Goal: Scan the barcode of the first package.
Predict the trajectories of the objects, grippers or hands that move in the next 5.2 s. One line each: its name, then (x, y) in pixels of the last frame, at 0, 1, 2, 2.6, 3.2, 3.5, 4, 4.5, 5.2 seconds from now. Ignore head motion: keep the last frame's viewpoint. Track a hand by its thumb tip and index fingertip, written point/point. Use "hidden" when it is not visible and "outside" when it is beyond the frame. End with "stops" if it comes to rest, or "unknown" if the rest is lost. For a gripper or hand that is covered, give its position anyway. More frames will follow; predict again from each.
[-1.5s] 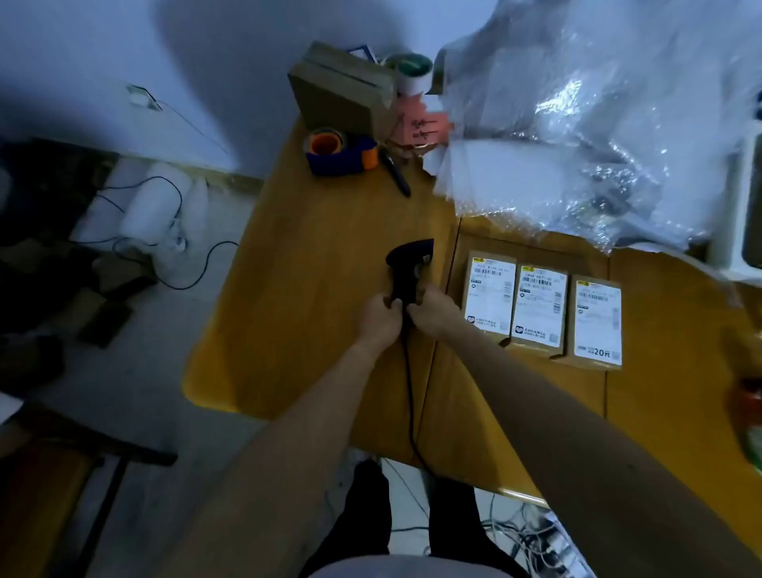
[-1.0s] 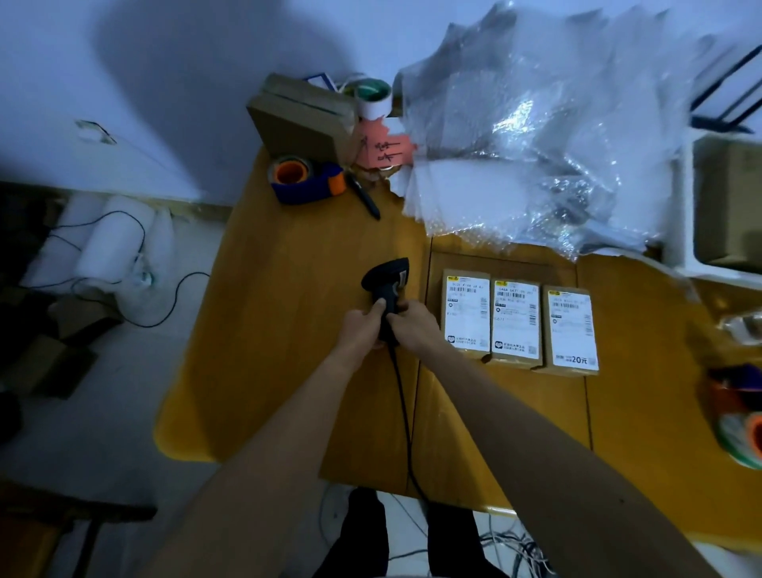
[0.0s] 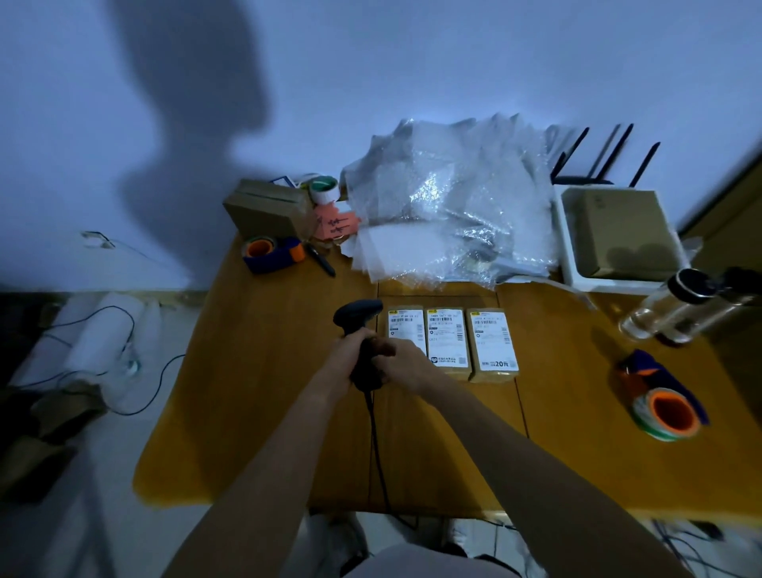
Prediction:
black barcode scanner: (360, 330) (362, 339) (363, 341) (337, 352) (340, 337) (361, 309) (382, 298) (386, 312) (384, 336)
small cardboard package with white label: (407, 329) (407, 329) (407, 329) (376, 351) (385, 329) (414, 302) (452, 303) (475, 305) (485, 328)
left hand: (377, 334)/(380, 342) (379, 352)/(377, 352) (381, 358)/(379, 357) (356, 370)/(357, 369) (363, 348)/(362, 351) (386, 317)/(381, 320) (408, 311)/(405, 318) (414, 327)/(414, 333) (411, 347)/(405, 360)
right hand: (377, 362)/(369, 358) (427, 350)/(430, 351) (420, 350)/(422, 367) (384, 367)/(387, 362) (401, 345)/(417, 330) (421, 332)/(435, 307) (428, 325)/(448, 306) (452, 324)/(477, 302) (463, 347)/(485, 325)

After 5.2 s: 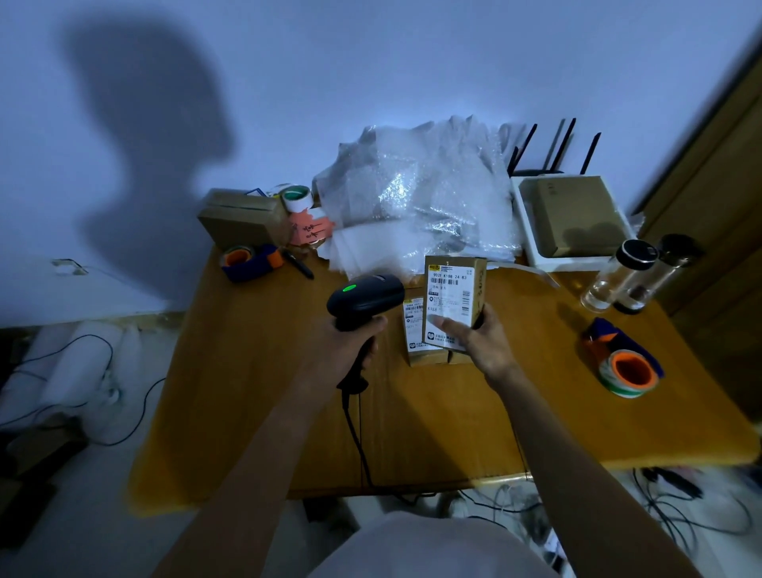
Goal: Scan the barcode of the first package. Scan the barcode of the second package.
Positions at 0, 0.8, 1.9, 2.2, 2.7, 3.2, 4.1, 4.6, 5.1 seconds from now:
black barcode scanner: (360, 315) (361, 309) (327, 317) (310, 328) (295, 342) (288, 346) (311, 342) (337, 329) (335, 333)
small cardboard package with white label: (454, 304) (456, 298) (415, 301) (388, 317) (368, 334) (378, 336) stops
left hand: (385, 322)/(380, 336) (386, 317)/(380, 331) (354, 323)/(350, 332) (338, 335)/(334, 345) (322, 347)/(319, 359) (314, 352)/(310, 361) (335, 348)/(331, 356) (362, 339)/(359, 347) (359, 343)/(356, 351)
right hand: (435, 322)/(454, 302) (438, 315)/(457, 295) (415, 331)/(423, 319) (395, 341)/(401, 338) (374, 350)/(374, 357) (379, 350)/(375, 360) (392, 355)/(392, 364) (419, 337)/(431, 337) (417, 344)/(448, 318)

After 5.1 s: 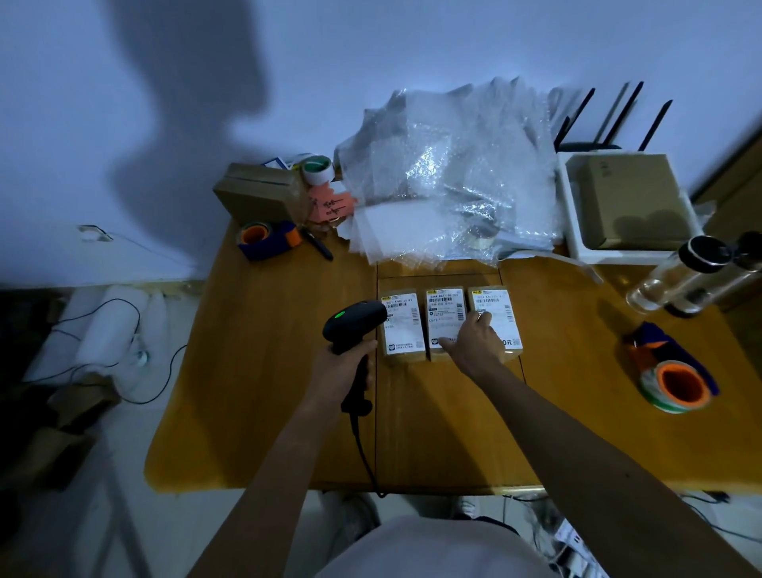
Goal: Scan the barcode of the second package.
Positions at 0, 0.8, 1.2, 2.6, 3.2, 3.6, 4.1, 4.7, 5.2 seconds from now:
black barcode scanner: (352, 334) (350, 338) (344, 344) (384, 312) (394, 292) (391, 289) (394, 292) (383, 294) (360, 310)
small cardboard package with white label: (445, 319) (439, 316) (433, 316) (466, 288) (486, 269) (493, 275) (494, 275) (487, 279) (463, 289)
left hand: (379, 345)/(375, 354) (377, 350)/(373, 357) (370, 355)/(367, 362) (413, 328)/(406, 337) (423, 310)/(417, 326) (418, 305)/(412, 318) (419, 309)/(414, 325) (411, 309)/(406, 326) (387, 320)/(382, 337)
right hand: (440, 341)/(475, 314) (428, 339)/(464, 314) (423, 341)/(461, 317) (459, 319)/(483, 305) (476, 296)/(508, 273) (482, 296)/(517, 274) (483, 296)/(514, 278) (475, 300)/(507, 279) (453, 307)/(473, 303)

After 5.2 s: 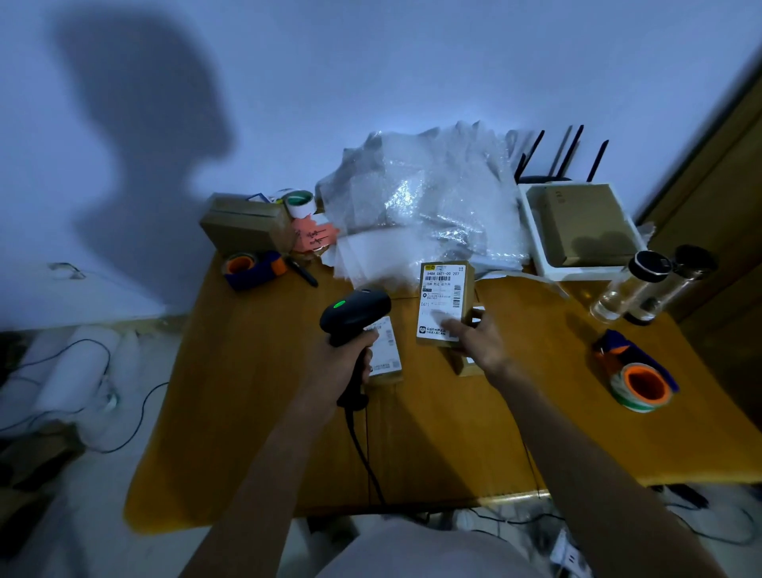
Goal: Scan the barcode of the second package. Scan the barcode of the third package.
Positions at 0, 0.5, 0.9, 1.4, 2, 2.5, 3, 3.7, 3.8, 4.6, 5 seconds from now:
black barcode scanner: (352, 323) (341, 340) (341, 348) (347, 353) (351, 356) (374, 353) (398, 342) (388, 342) (385, 343) (378, 338) (383, 324)
small cardboard package with white label: (444, 303) (425, 328) (421, 341) stops
small cardboard package with white label marked 20: (469, 352) (469, 352) (469, 352) (469, 352) (469, 352) (469, 352) (469, 352) (473, 327) (471, 326) (484, 331) (501, 318)
left hand: (378, 331)/(374, 348) (366, 350)/(361, 365) (367, 357)/(364, 370) (371, 364)/(367, 376) (375, 368)/(373, 379) (398, 366)/(392, 382) (422, 358)/(414, 369) (410, 357)/(405, 369) (408, 357)/(403, 370) (402, 352)/(395, 365) (408, 340)/(404, 355)
right hand: (436, 320)/(454, 318) (431, 345)/(433, 346) (434, 356)/(434, 354) (430, 362)/(434, 363) (427, 364)/(442, 355) (441, 352)/(447, 346) (481, 351)/(502, 335) (453, 358)/(495, 341) (452, 358)/(495, 342) (471, 352)/(481, 352) (480, 342)/(485, 337)

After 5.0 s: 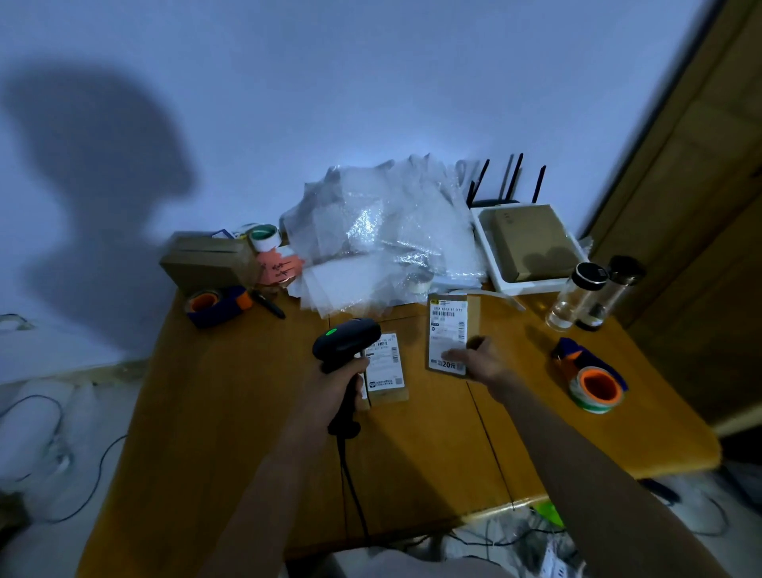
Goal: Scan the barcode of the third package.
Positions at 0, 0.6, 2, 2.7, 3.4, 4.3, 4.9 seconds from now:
black barcode scanner: (344, 350) (340, 326) (351, 345) (345, 371) (348, 384) (346, 391) (330, 391)
small cardboard package with white label marked 20: (452, 335) (431, 303) (436, 316) (443, 358) (439, 365) (431, 359) (427, 360)
left hand: (370, 364)/(366, 379) (370, 338)/(360, 355) (376, 359)/(368, 373) (370, 382)/(365, 393) (374, 396)/(368, 408) (372, 401)/(367, 413) (356, 401)/(351, 413)
right hand: (443, 360)/(447, 355) (420, 327)/(436, 310) (424, 341)/(437, 325) (441, 374)/(450, 375) (447, 384)/(462, 382) (439, 375)/(447, 366) (441, 370)/(455, 365)

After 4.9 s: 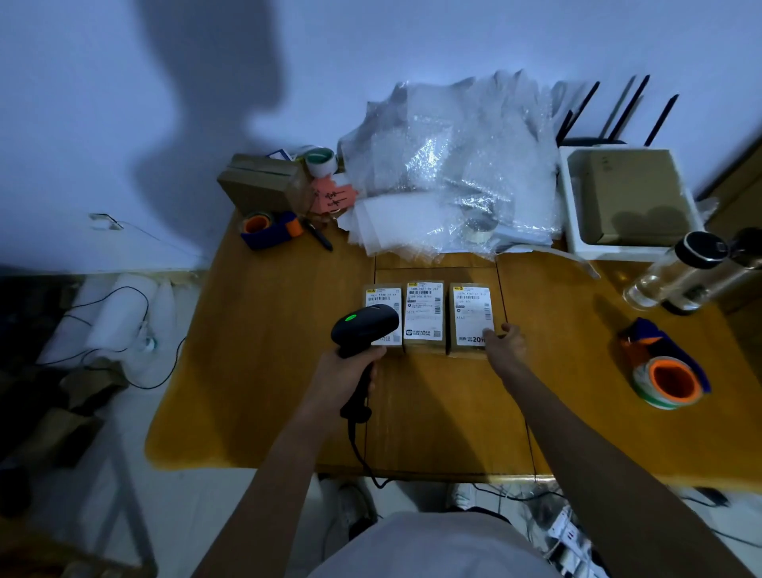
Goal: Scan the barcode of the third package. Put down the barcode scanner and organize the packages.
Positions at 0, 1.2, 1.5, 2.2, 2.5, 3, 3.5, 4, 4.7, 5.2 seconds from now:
black barcode scanner: (362, 336) (322, 289) (325, 293) (323, 314) stops
small cardboard package with white label: (383, 303) (383, 303) (383, 303) (383, 303) (383, 303) (383, 303) (383, 303) (383, 303) (387, 316) (402, 318)
small cardboard package with white label marked 20: (472, 317) (472, 317) (472, 317) (472, 317) (472, 317) (472, 317) (472, 317) (472, 317) (473, 317) (487, 317)
left hand: (386, 351)/(380, 361) (326, 290)/(337, 296) (323, 295)/(334, 303) (319, 330)/(310, 328) (319, 332)/(312, 332) (317, 339)/(314, 333) (314, 338)/(312, 332) (355, 335)/(347, 325) (374, 338)/(364, 320) (390, 343)/(379, 322)
right hand: (485, 330)/(502, 328) (342, 325)/(338, 321) (332, 331)/(335, 322) (321, 340)/(327, 333) (318, 343)/(325, 336) (315, 344)/(321, 343) (316, 347)/(322, 350) (392, 314)/(398, 304) (470, 343)/(493, 324) (485, 343)/(506, 323)

